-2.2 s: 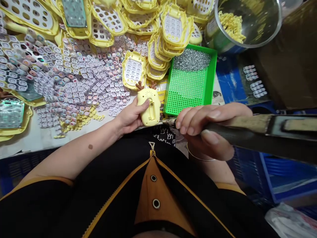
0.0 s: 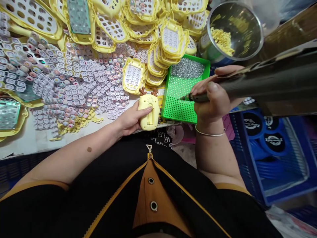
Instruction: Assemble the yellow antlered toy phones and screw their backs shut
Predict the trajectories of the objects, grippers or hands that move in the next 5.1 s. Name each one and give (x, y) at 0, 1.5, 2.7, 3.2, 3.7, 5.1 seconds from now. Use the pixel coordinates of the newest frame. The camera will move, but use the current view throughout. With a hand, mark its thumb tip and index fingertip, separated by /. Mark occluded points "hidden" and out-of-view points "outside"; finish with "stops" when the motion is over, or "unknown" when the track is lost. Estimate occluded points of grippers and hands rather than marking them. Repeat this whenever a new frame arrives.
yellow antlered toy phone: (149, 112) (149, 112) (147, 111) (131, 109) (112, 115) (120, 120)
dark electric screwdriver: (253, 83) (227, 141) (236, 142) (256, 130) (227, 131) (227, 131)
left hand: (155, 109)/(152, 101) (152, 108)/(152, 102) (147, 105)/(150, 100) (127, 102)/(133, 100) (109, 109)/(116, 107) (115, 104)/(125, 109)
right hand: (211, 82)/(218, 73) (173, 150)/(180, 140) (225, 166)/(231, 132) (172, 138)/(175, 124) (120, 123)/(118, 120) (125, 138)/(121, 127)

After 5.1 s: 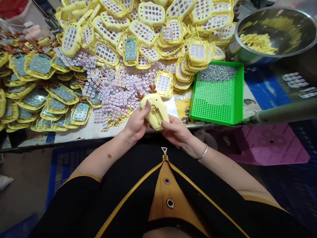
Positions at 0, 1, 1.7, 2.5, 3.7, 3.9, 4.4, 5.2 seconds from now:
yellow antlered toy phone: (155, 111) (83, 170) hidden hidden hidden hidden hidden hidden
yellow antlered phone back with circuit board: (81, 113) (81, 113) (87, 116) (66, 124) (86, 120) (85, 120) (96, 110) (128, 100)
left hand: (154, 98)/(158, 104) (80, 153)/(77, 154) (88, 115)/(77, 110) (61, 122)/(67, 117) (81, 116)/(87, 115) (83, 118)/(91, 114) (95, 110)/(107, 103) (126, 97)/(133, 90)
right hand: (160, 123)/(155, 118) (134, 131)/(136, 128) (131, 128)/(133, 128) (117, 142)/(109, 141) unknown

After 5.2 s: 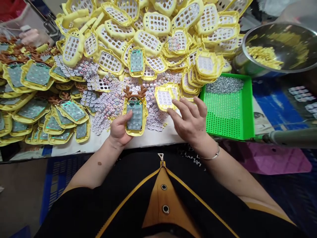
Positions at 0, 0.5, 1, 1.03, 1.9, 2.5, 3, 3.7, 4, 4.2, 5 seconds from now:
yellow antlered phone back with circuit board: (135, 115) (136, 123) (147, 129) (147, 129) (146, 120) (154, 120) (151, 129) (156, 127) (160, 126) (155, 128) (157, 130)
yellow phone front shell with keypad: (166, 97) (156, 122) (165, 133) (164, 132) (155, 120) (157, 122) (157, 127) (159, 121) (161, 120) (157, 123) (157, 127)
left hand: (133, 111)/(140, 103) (133, 117)/(138, 112) (149, 126)/(154, 118) (148, 125)/(153, 117) (151, 115)/(146, 103) (163, 119)/(156, 105) (154, 121)/(151, 115) (157, 123)/(155, 114) (163, 130)/(161, 117) (162, 131)/(158, 122) (159, 134)/(161, 130)
right hand: (170, 115)/(163, 114) (167, 138)/(165, 125) (174, 129)/(149, 124) (175, 131)/(151, 123) (151, 133)/(149, 113) (151, 135)/(151, 116) (151, 138)/(149, 131) (160, 131)/(155, 123) (164, 133)/(158, 121) (168, 129)/(166, 113) (159, 128)/(166, 129)

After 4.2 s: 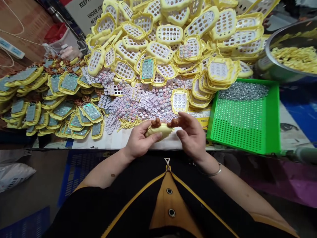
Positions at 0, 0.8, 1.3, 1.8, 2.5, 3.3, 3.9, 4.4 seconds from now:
yellow antlered phone back with circuit board: (159, 131) (162, 133) (162, 134) (162, 131) (159, 134) (154, 136) (154, 134) (153, 134)
yellow phone front shell with keypad: (160, 126) (162, 130) (161, 131) (161, 128) (157, 131) (153, 133) (151, 130) (151, 130)
left hand: (165, 134)/(163, 125) (165, 137)/(166, 134) (164, 140)/(164, 128) (158, 135)/(160, 125) (157, 136)/(160, 128) (153, 138)/(155, 132) (149, 135)/(150, 128) (149, 136)/(152, 125)
right hand: (172, 133)/(171, 117) (164, 131)/(171, 133) (169, 129)/(172, 129) (171, 128)/(175, 122) (162, 138)/(159, 131) (158, 137)/(157, 133) (157, 135)/(157, 129) (154, 136)/(153, 128)

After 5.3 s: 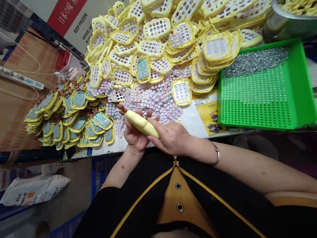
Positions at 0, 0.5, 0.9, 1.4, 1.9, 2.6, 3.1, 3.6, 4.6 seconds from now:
yellow antlered phone back with circuit board: (140, 125) (152, 119) (195, 125) (200, 125) stops
yellow phone front shell with keypad: (143, 120) (155, 113) hidden hidden hidden hidden hidden hidden hidden
left hand: (123, 120)/(137, 103) (142, 112)/(156, 102) (202, 117)/(203, 115) (209, 118)/(207, 115) (211, 116)/(210, 115) (211, 121)/(210, 113) stops
right hand: (147, 138)/(144, 118) (161, 133)/(157, 116) unknown

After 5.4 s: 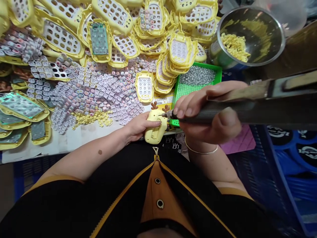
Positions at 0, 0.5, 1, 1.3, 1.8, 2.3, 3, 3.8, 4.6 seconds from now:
dark electric screwdriver: (248, 108) (232, 105) (253, 116) (301, 86) (298, 78) (282, 128) (258, 152) (251, 148) hidden
yellow antlered phone back with circuit board: (156, 126) (154, 128) (155, 128) (158, 129) (157, 120) (157, 118) (157, 118) (157, 119) (165, 129)
left hand: (165, 125)/(164, 118) (165, 127)/(163, 118) (165, 127)/(164, 120) (165, 131)/(167, 121) (163, 121)/(162, 117) (162, 117)/(162, 111) (163, 117)/(162, 111) (164, 117)/(163, 112) (170, 147)/(167, 144)
right hand: (221, 115)/(211, 98) (165, 120)/(157, 112) (195, 127)/(181, 108) (242, 90)/(239, 80) (229, 87)/(225, 80) (264, 129)/(261, 112) (205, 154)/(205, 135) (187, 151)/(188, 142) (275, 172)/(248, 147)

